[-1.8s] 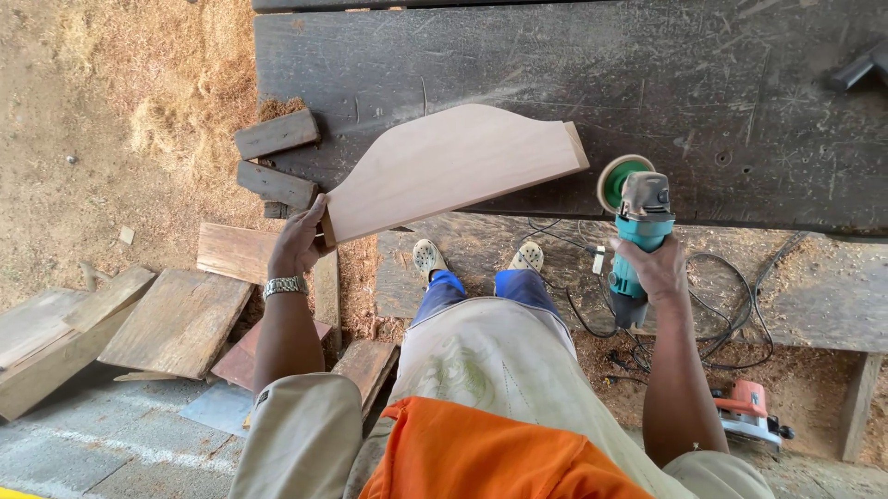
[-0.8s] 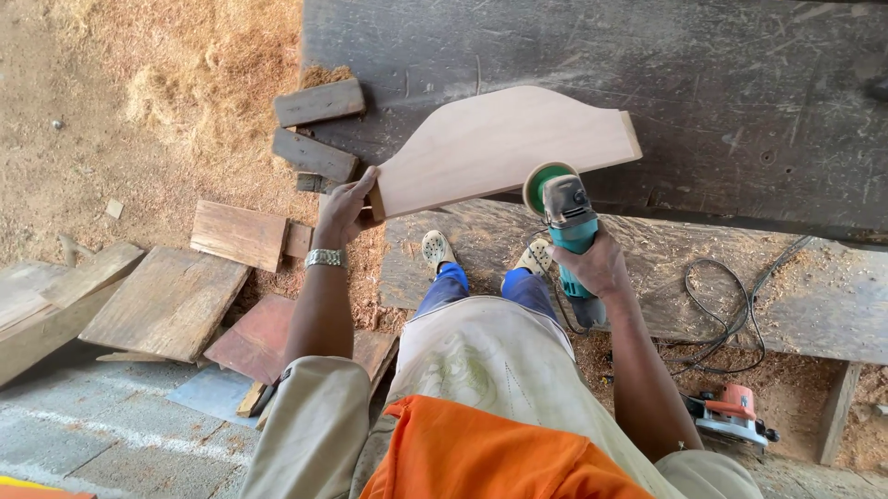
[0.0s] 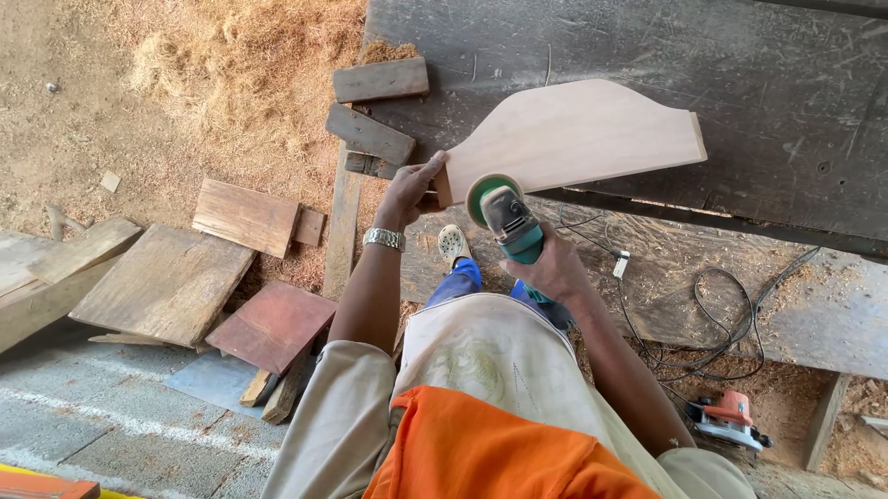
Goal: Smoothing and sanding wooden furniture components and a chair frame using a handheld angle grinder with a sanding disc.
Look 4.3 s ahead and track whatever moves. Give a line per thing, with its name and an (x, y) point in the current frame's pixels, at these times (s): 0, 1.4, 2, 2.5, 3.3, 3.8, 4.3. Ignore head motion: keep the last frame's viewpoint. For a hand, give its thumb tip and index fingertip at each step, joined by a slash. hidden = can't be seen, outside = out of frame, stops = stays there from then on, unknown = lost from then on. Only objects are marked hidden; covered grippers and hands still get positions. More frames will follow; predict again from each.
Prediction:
teal angle grinder with sanding disc: (519, 241) (701, 325) (737, 255) (625, 169) (538, 155) stops
pale wooden panel with curved edge: (574, 137) (570, 146) (569, 71) (550, 105) (579, 87) stops
left hand: (440, 153)/(447, 171) (436, 202)/(472, 156) (470, 99)/(457, 80) (479, 181)/(471, 163) (508, 189)/(496, 164) stops
right hand: (505, 264)/(529, 234) (672, 329)/(694, 332) (715, 266)/(715, 261) (610, 190)/(613, 180) (532, 185)/(546, 151) stops

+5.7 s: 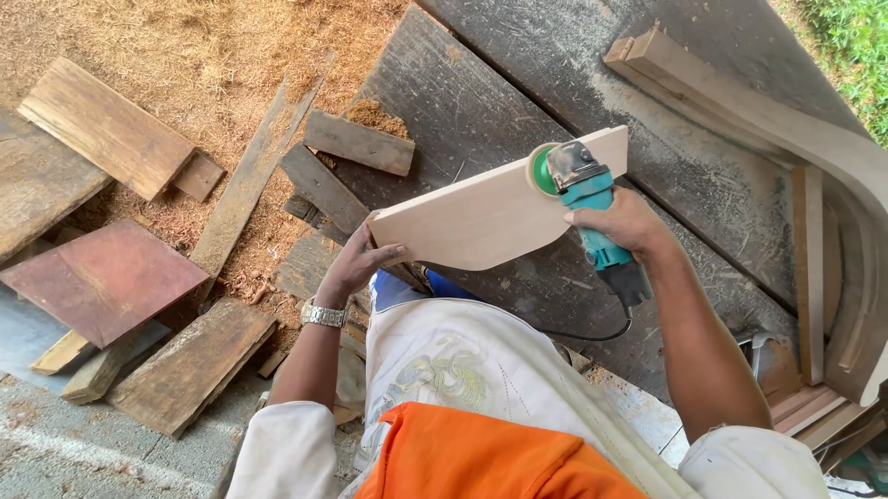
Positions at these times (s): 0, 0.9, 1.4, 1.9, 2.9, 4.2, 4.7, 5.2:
teal angle grinder with sanding disc: (588, 198) (706, 238) (616, 410) (595, 441) (591, 446) (581, 447) (598, 434) (624, 422)
pale wooden panel with curved edge: (497, 211) (498, 203) (520, 220) (522, 202) (458, 71) (471, 29) stops
curved wooden chair frame: (844, 155) (844, 155) (844, 155) (844, 155) (844, 155) outside outside (781, 289)
left hand: (405, 248)/(400, 218) (400, 239)/(390, 227) (444, 260)/(452, 196) (441, 271)/(480, 210) (457, 168)/(438, 154) (663, 108)/(679, 81) (575, 191)/(583, 158) (449, 255)/(446, 230)
right hand: (569, 222)/(577, 215) (683, 243)/(687, 238) (604, 397)/(603, 397) (582, 429)/(581, 427) (585, 436)/(578, 436) (580, 432)/(573, 437) (593, 419)/(589, 423) (609, 416)/(610, 412)

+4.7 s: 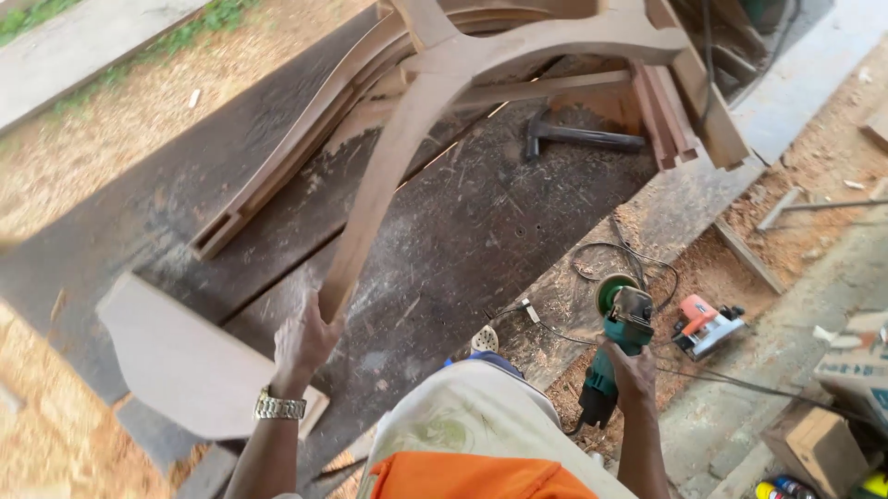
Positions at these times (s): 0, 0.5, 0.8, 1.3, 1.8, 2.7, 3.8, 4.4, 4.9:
teal angle grinder with sanding disc: (623, 335) (617, 308) (616, 321) (617, 368) (550, 446) (459, 479) (564, 471) (589, 439) (615, 448)
curved wooden chair frame: (451, 61) (450, 205) (451, 267) (450, 336) (431, 376) (423, 354) (415, 475) (441, 350) (453, 296)
left hand: (341, 316)/(315, 296) (365, 453)/(342, 449) outside/(325, 491) outside outside outside outside unknown
right hand: (602, 340)/(612, 334) (602, 325)/(603, 314) (603, 340)/(604, 324) (602, 386)/(607, 361) (536, 465)/(537, 441) outside/(449, 472) (542, 477)/(556, 460) (568, 449)/(578, 438) (596, 457)/(603, 442)

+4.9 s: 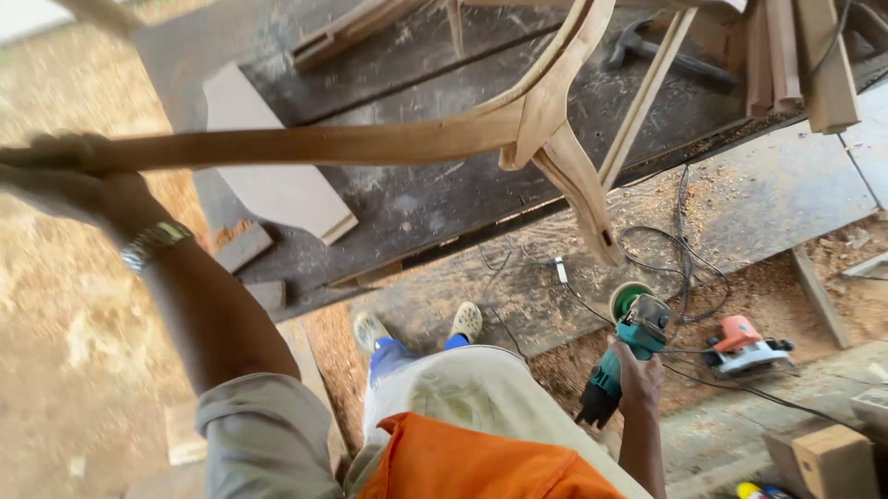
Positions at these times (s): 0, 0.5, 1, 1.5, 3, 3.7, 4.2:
teal angle grinder with sanding disc: (635, 340) (612, 335) (484, 310) (339, 313) (287, 316) (286, 318) (304, 314)
curved wooden chair frame: (534, 114) (545, 172) (554, 182) (553, 190) stops
left hand: outside/(42, 155) (180, 286)/(222, 270) (243, 289)/(255, 287) (357, 368)/(349, 334) (319, 363)/(301, 329) (322, 365)/(309, 329) (334, 368)/(320, 331)
right hand: (615, 340)/(625, 336) (588, 338)/(601, 329) (463, 322)/(479, 301) (326, 338)/(343, 310) (274, 338)/(300, 309) (273, 341)/(300, 309) (292, 339)/(319, 308)

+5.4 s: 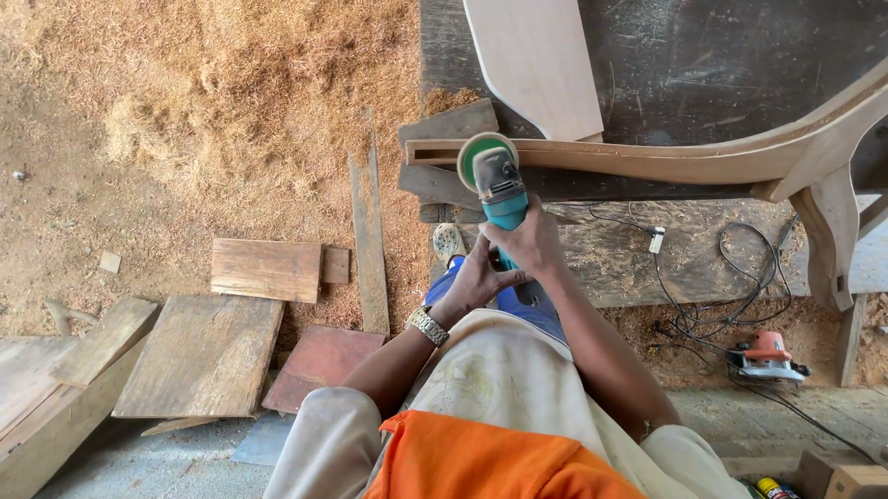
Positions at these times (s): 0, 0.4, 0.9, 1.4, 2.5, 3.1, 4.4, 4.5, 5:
teal angle grinder with sanding disc: (504, 207) (535, 212) (593, 215) (645, 223) (663, 228) (574, 212) (615, 218) (629, 217) (675, 211)
left hand: (531, 276)/(511, 227) (556, 281)/(538, 233) (611, 284)/(588, 235) (658, 291)/(636, 242) (669, 297)/(642, 245) (594, 281)/(569, 231) (633, 285)/(610, 237) (643, 285)/(619, 237) (691, 276)/(665, 230)
right hand: (488, 225)/(514, 204) (517, 230)/(542, 210) (573, 233)/(597, 217) (625, 237)/(648, 223) (639, 240)/(656, 224) (556, 230)/(577, 212) (603, 233)/(624, 216) (616, 233)/(637, 216) (663, 224)/(680, 211)

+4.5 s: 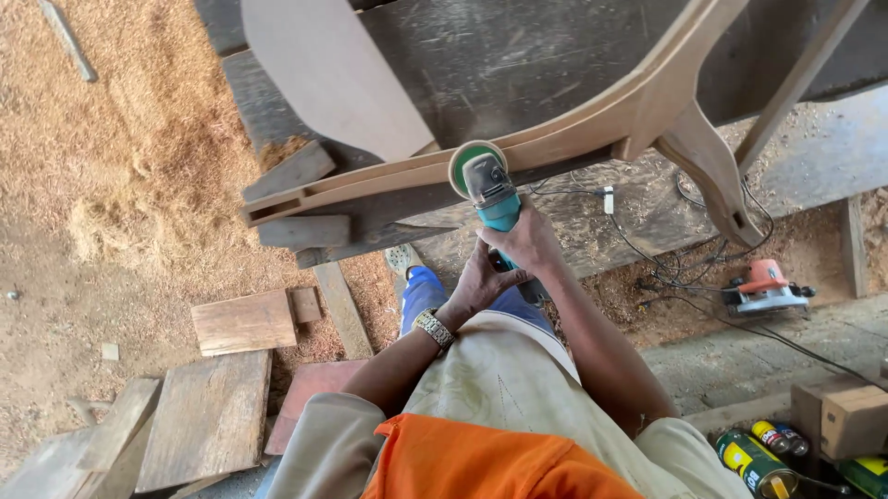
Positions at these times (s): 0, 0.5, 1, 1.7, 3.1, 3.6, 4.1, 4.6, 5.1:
teal angle grinder with sanding disc: (497, 211) (545, 190) (584, 171) (621, 159) (586, 168) (533, 191) (486, 206) (540, 183) (585, 171)
left hand: (528, 275)/(503, 229) (575, 254)/(548, 209) (612, 236)/(579, 192) (645, 224)/(609, 180) (617, 233)/(581, 188) (567, 255)/(538, 213) (522, 268)/(501, 226) (566, 247)/(542, 202) (598, 240)/(577, 192)
right hand: (484, 231)/(509, 205) (532, 208)/(555, 187) (566, 190)/(590, 169) (601, 176)/(624, 158) (571, 187)/(593, 166) (518, 214)/(540, 190) (475, 229)/(500, 201) (526, 204)/(545, 182) (569, 188)/(593, 170)

